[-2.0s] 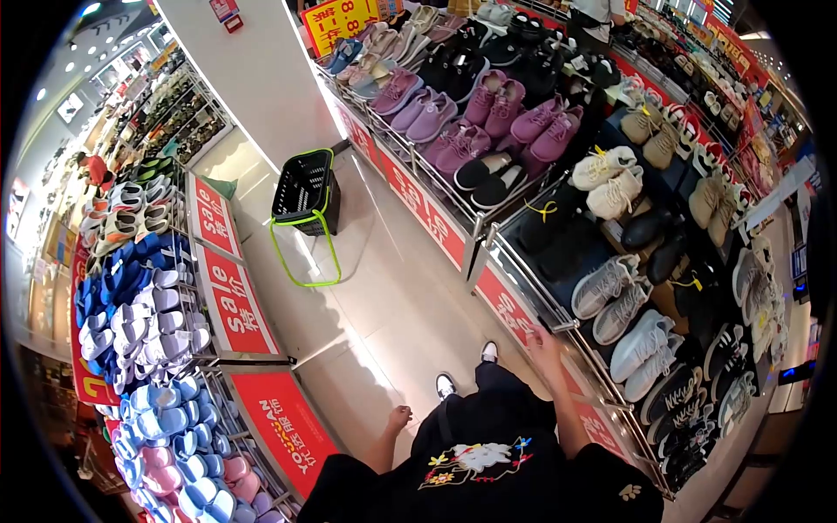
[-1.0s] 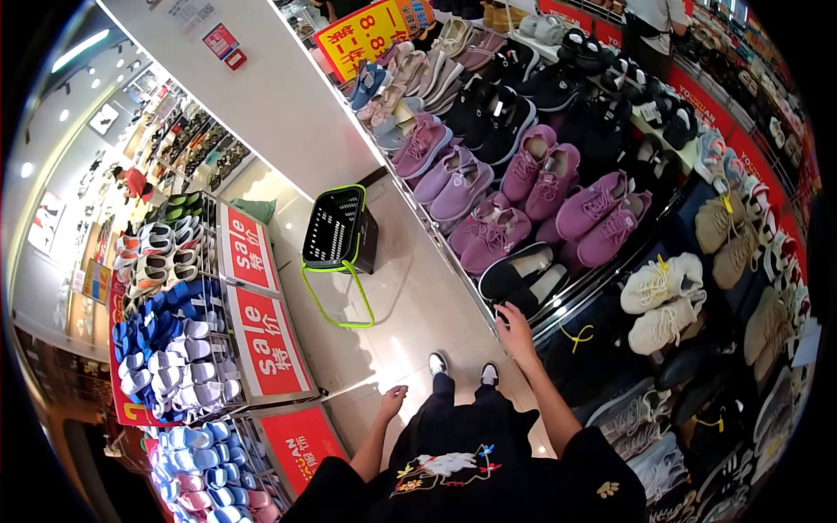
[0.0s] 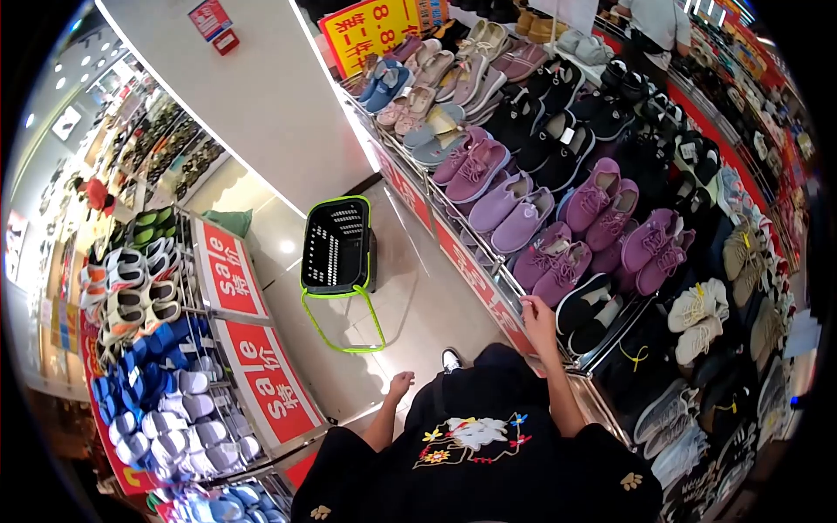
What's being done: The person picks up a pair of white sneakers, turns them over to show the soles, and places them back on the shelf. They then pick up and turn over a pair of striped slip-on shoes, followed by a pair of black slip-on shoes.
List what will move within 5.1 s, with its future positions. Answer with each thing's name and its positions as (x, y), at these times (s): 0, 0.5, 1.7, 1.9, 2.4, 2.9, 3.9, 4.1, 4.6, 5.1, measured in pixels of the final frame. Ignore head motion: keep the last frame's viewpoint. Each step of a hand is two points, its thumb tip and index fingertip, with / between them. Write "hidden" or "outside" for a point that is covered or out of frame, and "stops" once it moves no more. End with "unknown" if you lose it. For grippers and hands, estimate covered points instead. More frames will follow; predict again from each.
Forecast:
striped slip-on shoe with white tag: (471, 78) (471, 78) (471, 78) (471, 78) (473, 84) (463, 70) (480, 128) (483, 134) (514, 157) (543, 174)
striped slip-on shoe: (451, 77) (451, 77) (451, 77) (451, 77) (451, 77) (459, 57) (446, 135) (450, 139) (480, 166) (548, 214)
left hand: (412, 372)/(414, 375) (407, 377)/(411, 381) (411, 223)/(412, 228) (397, 210)/(399, 215) (364, 206)/(367, 210) (375, 188)/(378, 193) (447, 115)/(466, 119) (448, 119)/(469, 120) (480, 143)/(499, 148) (506, 131)/(518, 129)
right hand: (527, 303)/(524, 300) (516, 271)/(513, 271) (522, 153)/(520, 153) (499, 116)/(498, 117) (469, 94)/(482, 97) (461, 77)/(464, 83) (490, 140)/(489, 144) (493, 144)/(494, 147) (520, 156)/(524, 154) (569, 200)/(568, 192)

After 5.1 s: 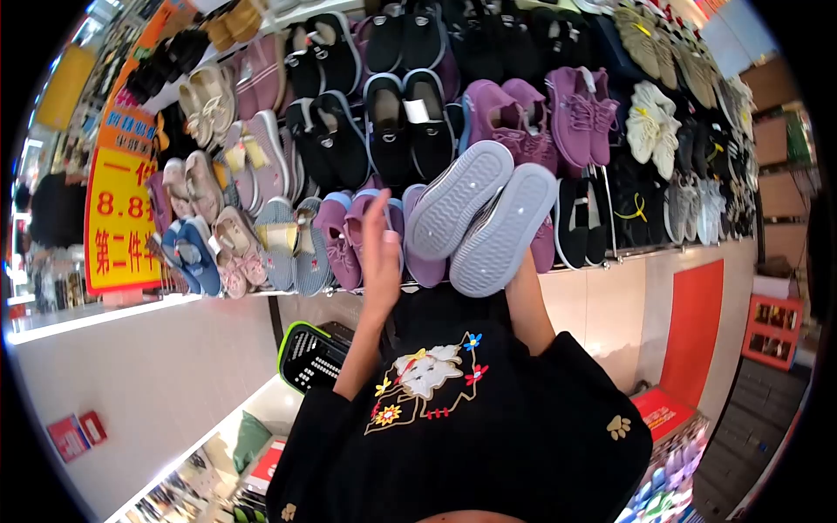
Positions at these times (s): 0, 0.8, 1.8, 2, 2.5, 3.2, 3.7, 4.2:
striped slip-on shoe with white tag: (459, 200) (473, 197) (455, 210) (452, 215) (460, 215) (459, 229) stops
striped slip-on shoe: (504, 230) (545, 222) (501, 228) (500, 235) (540, 236) (556, 224) stops
left hand: (397, 232)/(391, 197) (416, 227)/(435, 225) (376, 260)/(378, 266) (379, 233)/(386, 236) (451, 223)/(451, 215) (468, 260)/(467, 251) (464, 262)/(458, 244) (477, 277)/(480, 248)
right hand: (508, 194)/(494, 183) (532, 209)/(523, 196) (422, 256)/(411, 246) (419, 260)/(411, 252) (479, 254)/(477, 248) (492, 223)/(491, 221) (488, 218)/(489, 214) (466, 222)/(479, 209)

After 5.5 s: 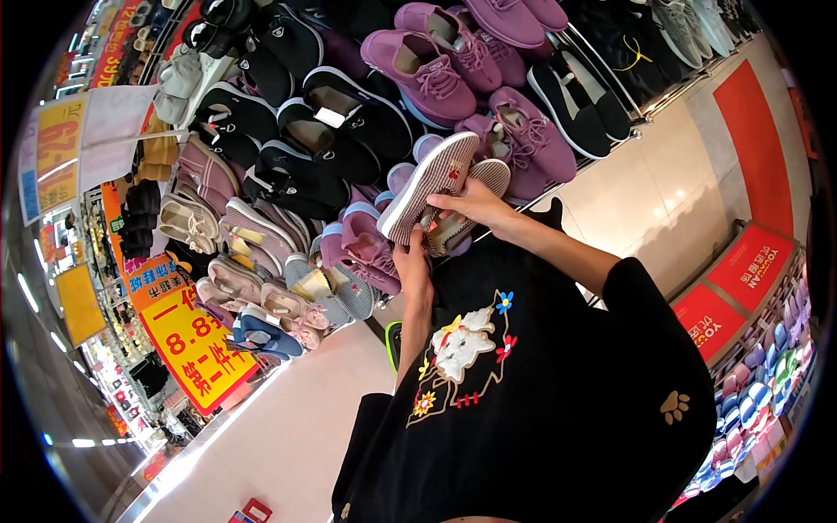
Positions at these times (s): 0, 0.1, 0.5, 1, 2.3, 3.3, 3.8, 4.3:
striped slip-on shoe with white tag: (428, 188) (428, 188) (437, 186) (441, 190) (457, 202) stops
left hand: (416, 225)/(417, 223) (416, 226)/(417, 224) (421, 228)/(420, 222) (433, 235)/(423, 225) (445, 246)/(417, 224) (460, 262)/(423, 224) stops
right hand: (432, 199)/(436, 195) (432, 198)/(435, 195) (442, 209)/(434, 217) (425, 205)/(424, 220) (516, 166)/(512, 161) (477, 138)/(466, 135) stops

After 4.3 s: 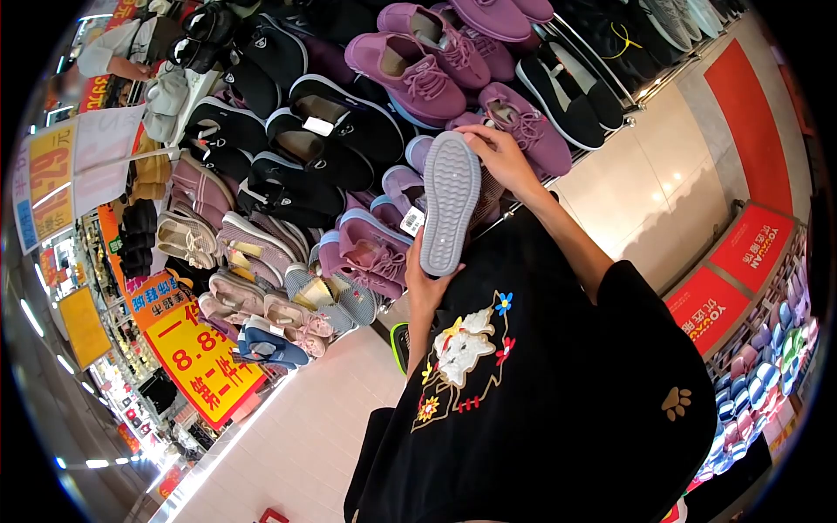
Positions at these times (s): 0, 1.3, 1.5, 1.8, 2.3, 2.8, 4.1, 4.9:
striped slip-on shoe with white tag: (450, 203) (451, 180) (440, 177) (442, 176) (444, 172) (394, 174) (370, 181) (398, 185)
striped slip-on shoe: (487, 203) (487, 203) (487, 203) (498, 196) (507, 189) (443, 181) (401, 210) (373, 242)
left hand: (460, 264)/(419, 228) (452, 246)/(433, 222) (410, 237)/(423, 223) (410, 238)/(429, 247) (475, 191)/(471, 176) (412, 195)/(399, 183) (411, 214)/(395, 206) (413, 228)/(407, 216)
right hand: (468, 135)/(457, 134) (495, 117)/(477, 111) (504, 133)/(490, 128) (514, 171)/(511, 150) (514, 158)/(512, 146) (501, 136)/(489, 135) (454, 183)/(427, 191) (428, 218)/(422, 182)

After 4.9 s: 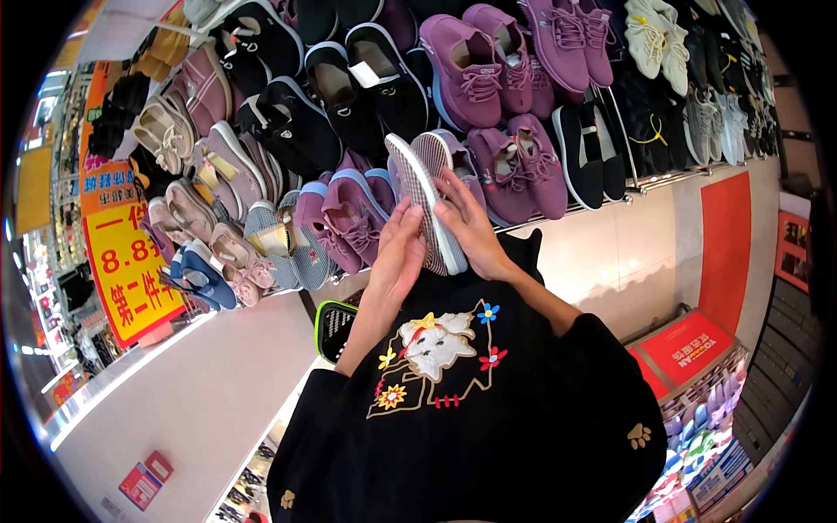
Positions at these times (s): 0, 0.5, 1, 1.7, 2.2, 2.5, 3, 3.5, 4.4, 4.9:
striped slip-on shoe: (424, 205) (422, 204) (429, 199) (438, 195) (429, 207) (392, 229) (427, 216) (395, 213) (382, 215) (382, 215)
left hand: (418, 211)/(414, 197) (422, 220)/(427, 205) (441, 204)/(443, 192) (452, 220)/(449, 212) (369, 197)/(377, 191) (322, 158)/(354, 143) (378, 199)/(401, 178) (329, 198)/(353, 172) (325, 214)/(358, 181) (316, 153)/(328, 140)
right hand: (440, 207)/(442, 172) (440, 215)/(445, 172) (457, 209)/(453, 171) (462, 198)/(450, 172) (437, 226)/(436, 180) (412, 267)/(403, 208) (435, 212)/(458, 165) (407, 254)/(429, 179) (402, 269)/(410, 191) (407, 262)/(415, 192)

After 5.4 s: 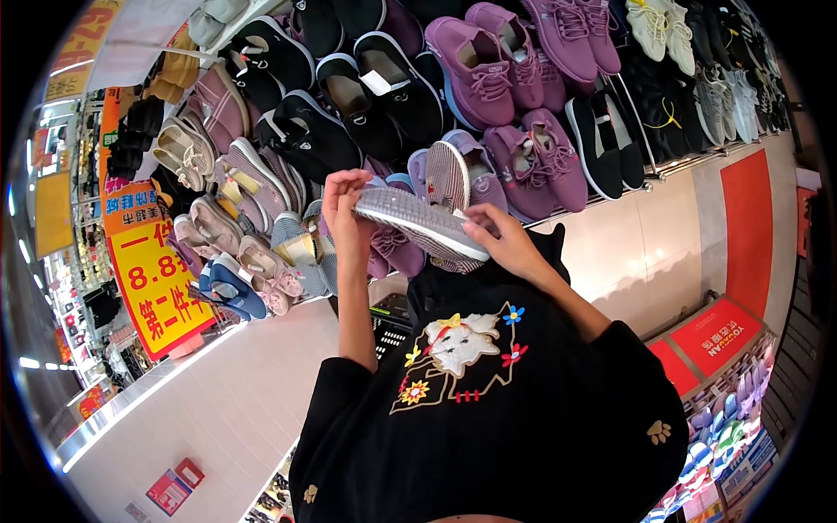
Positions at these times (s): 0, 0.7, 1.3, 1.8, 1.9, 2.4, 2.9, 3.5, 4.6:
striped slip-on shoe with white tag: (447, 187) (447, 187) (447, 187) (447, 187) (447, 187) (447, 187) (447, 187) (398, 194) (392, 190)
striped slip-on shoe: (421, 225) (416, 238) (428, 194) (444, 173) (443, 174) (454, 178) (470, 179) (483, 174) (477, 171)
left hand: (354, 193)/(354, 176) (354, 204)/(365, 217) (355, 202)/(353, 186) (420, 187)/(405, 172) (416, 184)/(407, 175) (431, 190)/(425, 182) (424, 215)/(411, 211) (415, 221)/(412, 214) (408, 210)/(407, 217)
right hand: (462, 234)/(465, 212) (441, 259)/(465, 224) (477, 198)/(453, 207) (493, 181)/(460, 185) (492, 182)/(458, 188) (465, 192)/(477, 168) (476, 190)/(482, 174) (496, 184)/(499, 165) (494, 180)/(491, 160)

